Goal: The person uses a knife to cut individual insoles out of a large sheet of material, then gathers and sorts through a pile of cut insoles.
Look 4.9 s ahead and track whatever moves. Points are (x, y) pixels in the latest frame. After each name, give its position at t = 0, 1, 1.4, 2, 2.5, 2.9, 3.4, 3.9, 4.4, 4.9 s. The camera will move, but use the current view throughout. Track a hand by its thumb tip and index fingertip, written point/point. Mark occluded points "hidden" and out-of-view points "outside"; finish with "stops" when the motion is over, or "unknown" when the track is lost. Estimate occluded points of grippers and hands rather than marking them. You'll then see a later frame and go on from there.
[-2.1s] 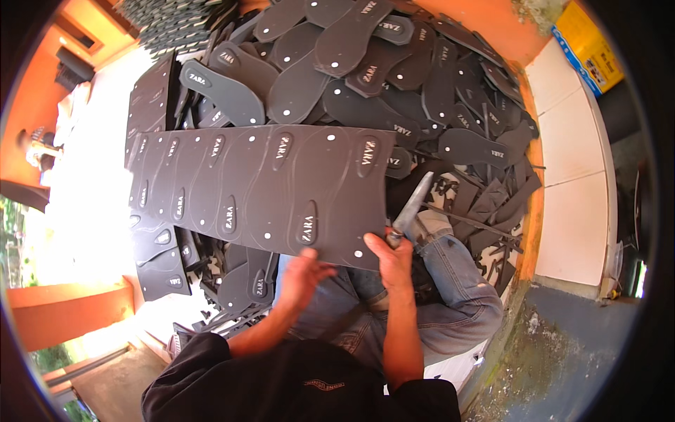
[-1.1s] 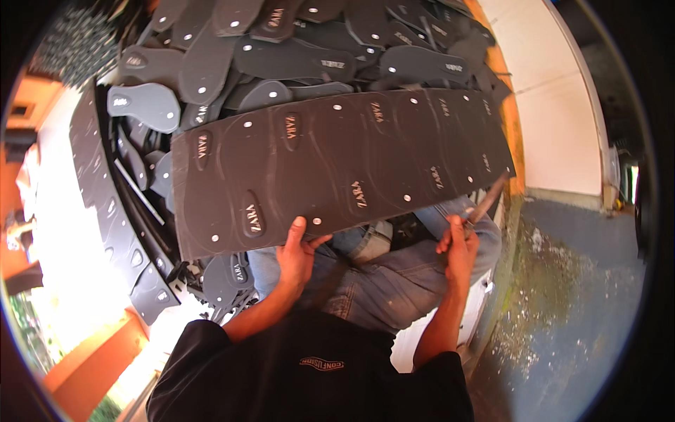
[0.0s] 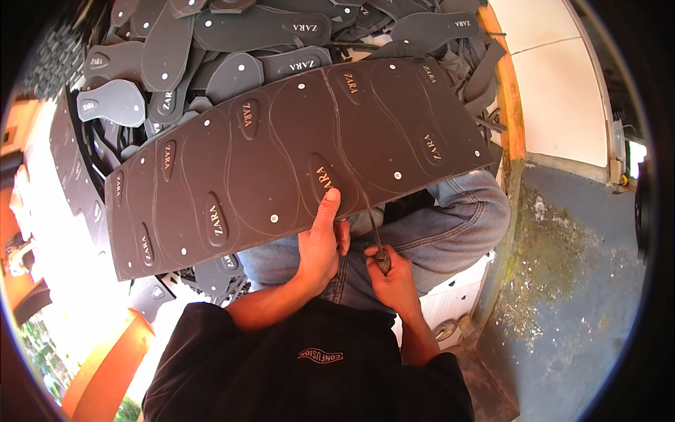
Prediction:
knife: (377, 234) (363, 221) (355, 185) (341, 130) (329, 86) (310, 63) (325, 154) (450, 199) (437, 232) (397, 264)
long black insole sheet: (290, 160) (285, 162) (281, 161) (280, 158) (279, 159) (233, 177) (83, 228) (121, 254) stops
small black insole sheet section: hidden hidden hidden hidden hidden (396, 125) (396, 125) (396, 125) (396, 128) (356, 172)
left hand: (331, 189)/(335, 189) (335, 196)/(338, 196) (334, 195)/(339, 206) (336, 190)/(344, 219) (336, 191)/(339, 209) (325, 206)/(331, 224) (104, 306)/(136, 310) (152, 205)/(173, 196) (367, 172)/(367, 172) (319, 215)/(324, 216)
right hand: (371, 259)/(370, 254) (356, 226)/(355, 224) (334, 200)/(338, 193) (321, 165)/(323, 165) (322, 150)/(325, 153) (317, 134)/(321, 138) (301, 192)/(300, 195) (410, 216)/(407, 215) (406, 248)/(401, 251) (387, 285)/(384, 280)

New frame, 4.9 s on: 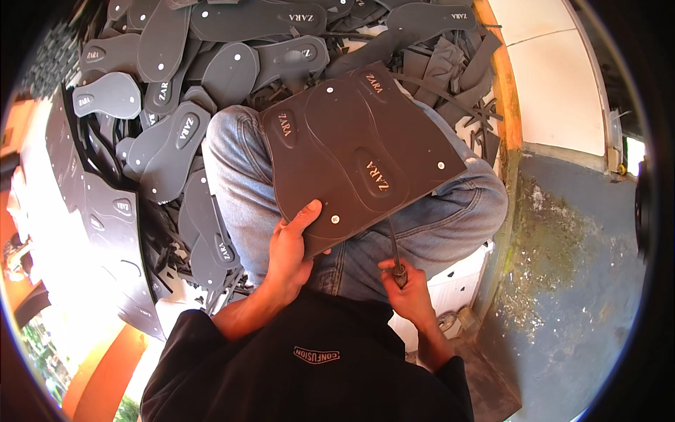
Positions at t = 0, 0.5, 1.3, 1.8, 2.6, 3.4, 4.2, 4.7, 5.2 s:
knife: (395, 253) (386, 251) (378, 246) (374, 240) hidden hidden hidden (317, 89) (397, 202)
small black insole sheet section: (353, 156) (356, 157) (348, 156) (347, 153) (336, 155) (335, 154) (341, 148) (376, 118) (376, 118)
black ZARA insole: hidden hidden hidden hidden hidden hidden (306, 173) (246, 213) (251, 202)
left hand: (316, 201)/(321, 203) (319, 201)/(328, 205) (318, 211)/(326, 212) (318, 211)/(326, 213) (317, 212)/(329, 216) (321, 207)/(334, 214) (328, 208)/(342, 214) (216, 254)/(233, 246) (210, 150)/(221, 140)
right hand: (385, 274)/(383, 269) (383, 276)/(379, 271) (374, 257)/(371, 261) (364, 241)/(366, 238) (353, 214)/(354, 195) (320, 179)/(326, 170) (311, 150)/(316, 149) (300, 126)/(297, 139) (368, 227)/(373, 239)

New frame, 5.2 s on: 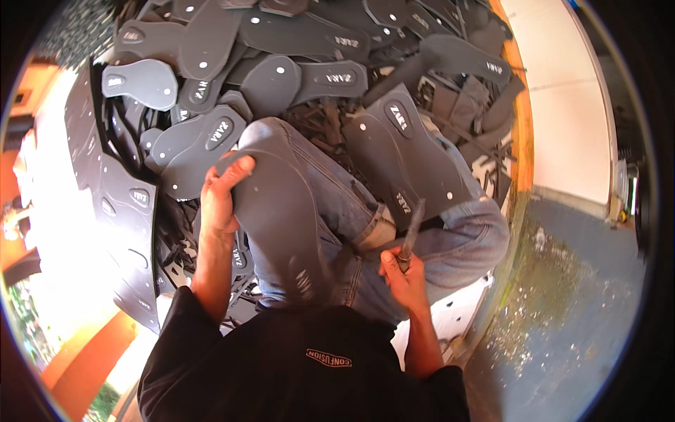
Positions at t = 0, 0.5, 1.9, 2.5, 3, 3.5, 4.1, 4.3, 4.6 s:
knife: (412, 232) (378, 259) (432, 251) (437, 188) (392, 240) (384, 239) (503, 175) (484, 192) (437, 223)
black ZARA insole: (280, 216) (318, 257) (370, 184) (345, 198) (313, 247) (328, 265) (357, 178) (364, 157) (367, 148)
left hand: (247, 161)/(256, 151) (317, 202)/(324, 202) (396, 211)/(399, 223) (370, 239)/(371, 243) (303, 169)/(310, 176) (346, 201)/(350, 205) (358, 184)/(360, 192) (402, 189)/(400, 203) (405, 157)/(406, 181)
right hand: (383, 253)/(386, 264) (370, 262)/(383, 274) (418, 256)/(421, 274) (409, 212)/(403, 224) (371, 260)/(380, 271) (377, 245)/(385, 253) (446, 181)/(440, 191) (434, 197)/(427, 212) (424, 225)/(425, 245)

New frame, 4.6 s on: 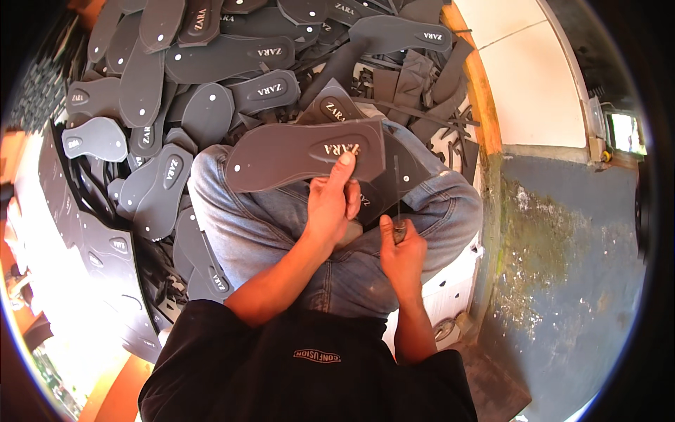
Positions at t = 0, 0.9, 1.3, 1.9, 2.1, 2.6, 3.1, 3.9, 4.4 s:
knife: (399, 211) (380, 181) (413, 183) (380, 272) (375, 271) (388, 287) (359, 252) (388, 218) (422, 221)
black ZARA insole: (304, 155) (300, 174) (296, 199) (297, 213) (289, 215) (292, 219) (287, 220) hidden hidden
left hand: (344, 154)/(352, 178) (344, 189)/(344, 208) (334, 228)/(341, 238) (327, 233)/(336, 244) (322, 240)/(332, 250) (322, 253)/(332, 264) (317, 253)/(326, 263) (275, 124)/(284, 124) (356, 202)/(343, 195)
right hand: (385, 216)/(392, 236) (372, 191)/(378, 197) (373, 208)/(368, 218) (372, 276)/(383, 293) (366, 273)/(375, 286) (378, 288)/(389, 297) (351, 262)/(358, 256) (369, 234)/(372, 246) (389, 232)/(390, 248)

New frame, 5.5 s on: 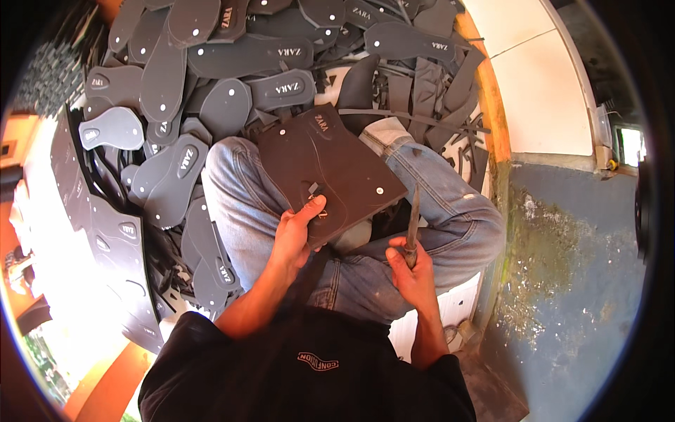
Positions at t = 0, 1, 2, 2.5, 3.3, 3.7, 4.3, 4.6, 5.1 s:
knife: (412, 225) (377, 254) (367, 240) (350, 206) (322, 153) (319, 147) (306, 125) (299, 114) (316, 139)
small black insole sheet section: (329, 174) (326, 169) (318, 169) (317, 167) (309, 156) (302, 155) (297, 156) (318, 160) (318, 160)
black ZARA insole: hidden hidden hidden hidden hidden hidden hidden (294, 184) (264, 223)
left hand: (321, 197)/(327, 205) (320, 201)/(325, 218) (322, 206)/(327, 221) (324, 205)/(328, 224) (331, 193)/(333, 215) (328, 192)/(332, 213) (316, 198)/(325, 219) (306, 210)/(313, 222) (275, 288)/(279, 275)
right hand: (392, 251)/(393, 250) (379, 274)/(376, 272) (359, 243)/(364, 241) (343, 232)/(344, 215) (320, 210)/(325, 200) (319, 198)/(323, 190) (323, 179)/(326, 175) (321, 172)/(324, 171) (294, 171)/(291, 186)

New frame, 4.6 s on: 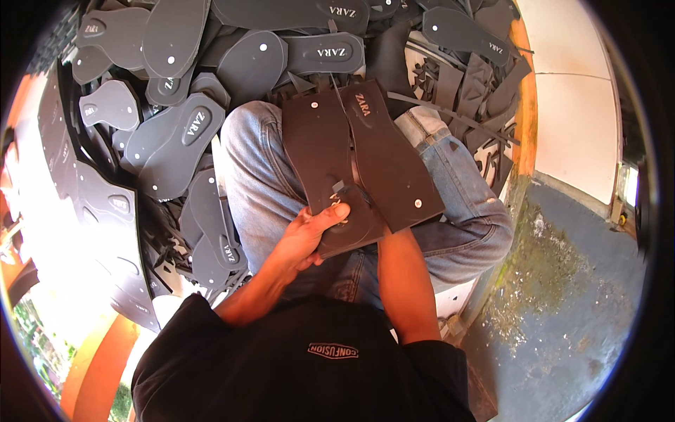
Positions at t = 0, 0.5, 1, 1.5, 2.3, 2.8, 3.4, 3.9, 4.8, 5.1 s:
knife: (336, 84) (364, 122) (403, 169) (394, 245) (454, 145) (449, 234) (414, 227) (419, 213) (396, 222) (439, 165)
black ZARA insole: (327, 169) (288, 210) (325, 234) (326, 259) (358, 249) (373, 171) (350, 182) (337, 217) (345, 279) (353, 270)
left hand: (341, 203)/(341, 212) (295, 284)/(297, 265) (313, 284)/(309, 277) (336, 193)/(335, 199) (347, 164)/(357, 182) (408, 198)/(407, 206) (388, 224)/(387, 222) (318, 200)/(325, 191) (373, 222)/(370, 219) (368, 182)/(371, 204)
right hand: (353, 155)/(354, 152) (334, 156)/(324, 171) (356, 199)/(354, 201) (380, 242)/(391, 249) (418, 183)/(412, 195) (428, 235)/(425, 254) (408, 235)/(412, 242) (383, 244)/(382, 250) (384, 215)/(392, 222) (415, 200)/(409, 213)

